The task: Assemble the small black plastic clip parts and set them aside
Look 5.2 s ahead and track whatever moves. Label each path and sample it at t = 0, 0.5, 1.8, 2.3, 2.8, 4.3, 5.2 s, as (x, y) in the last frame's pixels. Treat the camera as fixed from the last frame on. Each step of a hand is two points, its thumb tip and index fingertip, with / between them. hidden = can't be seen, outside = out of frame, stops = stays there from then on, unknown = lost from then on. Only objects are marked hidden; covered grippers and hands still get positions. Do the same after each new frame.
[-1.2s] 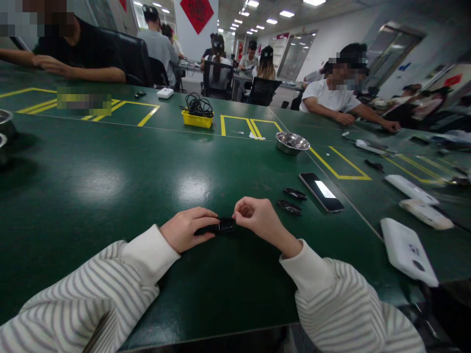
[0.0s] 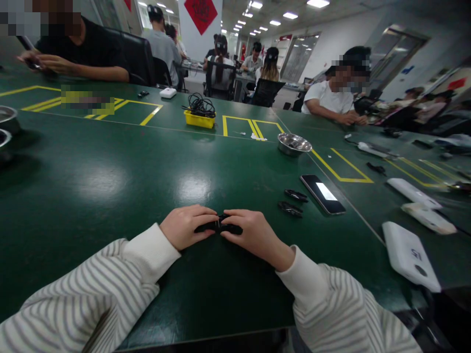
black plastic clip: (219, 225) (208, 220) hidden (75, 200) stops
black plastic clip: (290, 210) (290, 210) (290, 210) (262, 206) (219, 216) (218, 227) (216, 226)
left hand: (213, 230)/(219, 221) (202, 226)/(208, 219) unknown
right hand: (225, 233)/(221, 224) (216, 227)/(210, 222) (302, 200)/(299, 201) (265, 200)/(261, 202) (223, 224)/(222, 207) (243, 218)/(241, 220) (220, 225)/(218, 227)

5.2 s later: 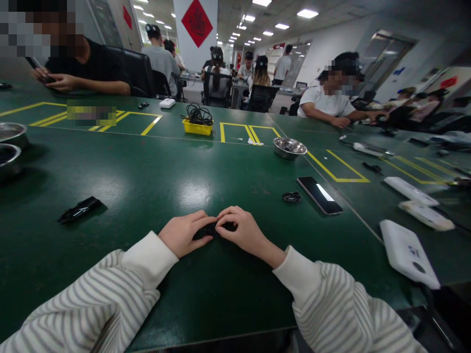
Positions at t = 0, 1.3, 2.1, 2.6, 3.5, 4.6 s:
right hand: (219, 229)/(217, 231) (217, 231)/(215, 232) (236, 214)/(235, 213) (231, 221)/(231, 222) (219, 230)/(218, 232) (231, 214)/(228, 215)

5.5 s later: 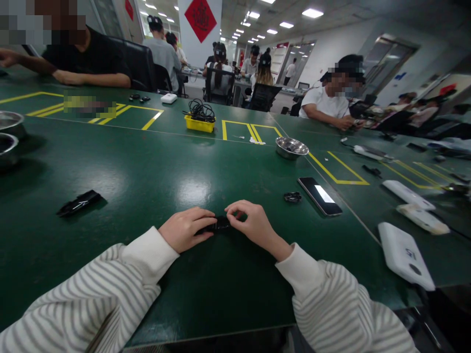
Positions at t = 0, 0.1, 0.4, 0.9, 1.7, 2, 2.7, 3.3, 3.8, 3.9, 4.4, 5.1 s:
black plastic clip: (217, 224) (218, 222) (216, 223) (216, 222) (173, 218) (102, 222) (96, 217) (90, 212) stops
black plastic clip: (292, 197) (292, 197) (292, 197) (292, 197) (292, 197) (292, 197) (295, 196) (240, 210) (202, 215) (200, 216) (219, 211) (207, 205)
left hand: (211, 232)/(217, 223) (211, 231)/(217, 222) (211, 231)/(217, 222) (212, 231)/(216, 221) (166, 228)/(174, 218) (101, 230)/(109, 218) unknown
right hand: (230, 217)/(228, 219) (225, 221)/(224, 224) (222, 225)/(220, 227) (221, 226)/(218, 226) (176, 223)/(175, 223) (108, 220)/(114, 218) (269, 189)/(263, 187) (241, 203)/(236, 197) (219, 230)/(219, 205) (218, 233)/(217, 207) (219, 223)/(218, 205) (227, 219)/(225, 213)

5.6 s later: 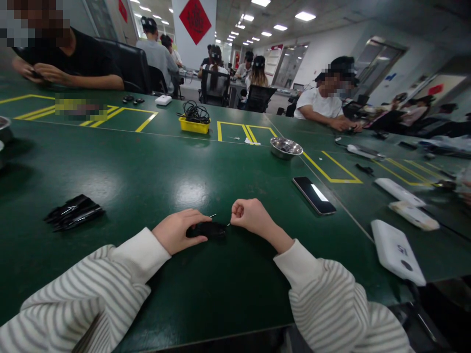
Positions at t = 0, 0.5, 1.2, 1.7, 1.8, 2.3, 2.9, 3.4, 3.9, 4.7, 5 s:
black plastic clip: (208, 230) (209, 230) (209, 230) (208, 231) (208, 230) (209, 228) (216, 246) (211, 237) (210, 232) stops
left hand: (205, 237)/(213, 221) (209, 241)/(213, 225) (210, 240)/(214, 225) (208, 240)/(215, 225) (208, 239)/(215, 225) (207, 237)/(214, 228) (212, 253)/(222, 243) (209, 243)/(217, 234) (208, 240)/(215, 230) stops
right hand: (234, 218)/(233, 218) (214, 228)/(212, 230) (213, 232)/(211, 233) (213, 233)/(212, 233) (213, 233)/(212, 233) (217, 226)/(216, 227) (215, 216)/(214, 214) (228, 217)/(226, 218) (216, 233)/(215, 233) (215, 233)/(213, 235) (221, 223)/(220, 225)

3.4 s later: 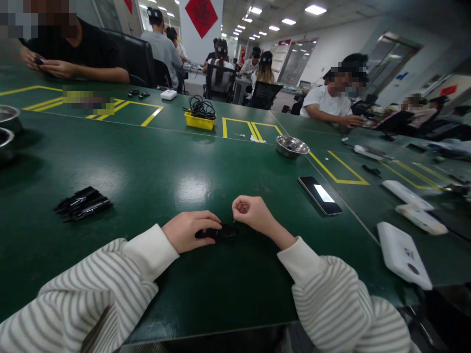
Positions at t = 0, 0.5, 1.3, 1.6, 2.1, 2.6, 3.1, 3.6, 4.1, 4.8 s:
black plastic clip: (217, 233) (216, 228) (216, 227) (217, 226) (216, 225) (214, 225) (216, 224) (216, 224) (216, 223) (176, 222)
left hand: (214, 239)/(222, 230) (214, 236)/(221, 226) (214, 235)/(221, 225) (213, 234)/(220, 225) (212, 233)/(218, 224) (209, 233)/(216, 224) (212, 233)/(218, 224) (212, 233)/(218, 223) (212, 228)/(217, 220) (170, 230)/(179, 219)
right hand: (233, 214)/(232, 215) (222, 229)/(220, 229) (221, 229)/(218, 231) (227, 220)/(226, 221) (232, 222)/(231, 221) (234, 224)/(234, 225) (227, 223)/(226, 226) (223, 227)/(222, 229) (222, 231)/(219, 225) (184, 227)/(179, 224)

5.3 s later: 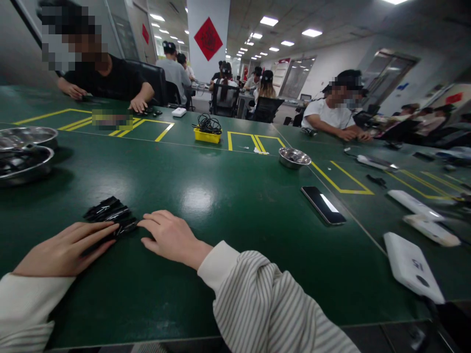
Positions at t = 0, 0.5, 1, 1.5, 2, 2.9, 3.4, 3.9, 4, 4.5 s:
black plastic clip: (102, 207) (112, 203) (221, 207) (231, 212) (235, 212) (229, 236) (227, 232) stops
left hand: (107, 242)/(120, 231) (114, 215)/(114, 203) (217, 234)/(216, 209) (223, 212)/(221, 196) (227, 213)/(225, 202) (223, 244)/(230, 231) (224, 242)/(229, 230) (223, 243)/(230, 228) (224, 244)/(231, 229) (224, 239)/(234, 228)
right hand: (141, 238)/(137, 225) (187, 233)/(180, 221) (227, 222)/(223, 207) (231, 226)/(234, 212) (233, 225)/(234, 212) (253, 224)/(251, 225) (230, 236)/(227, 236) stops

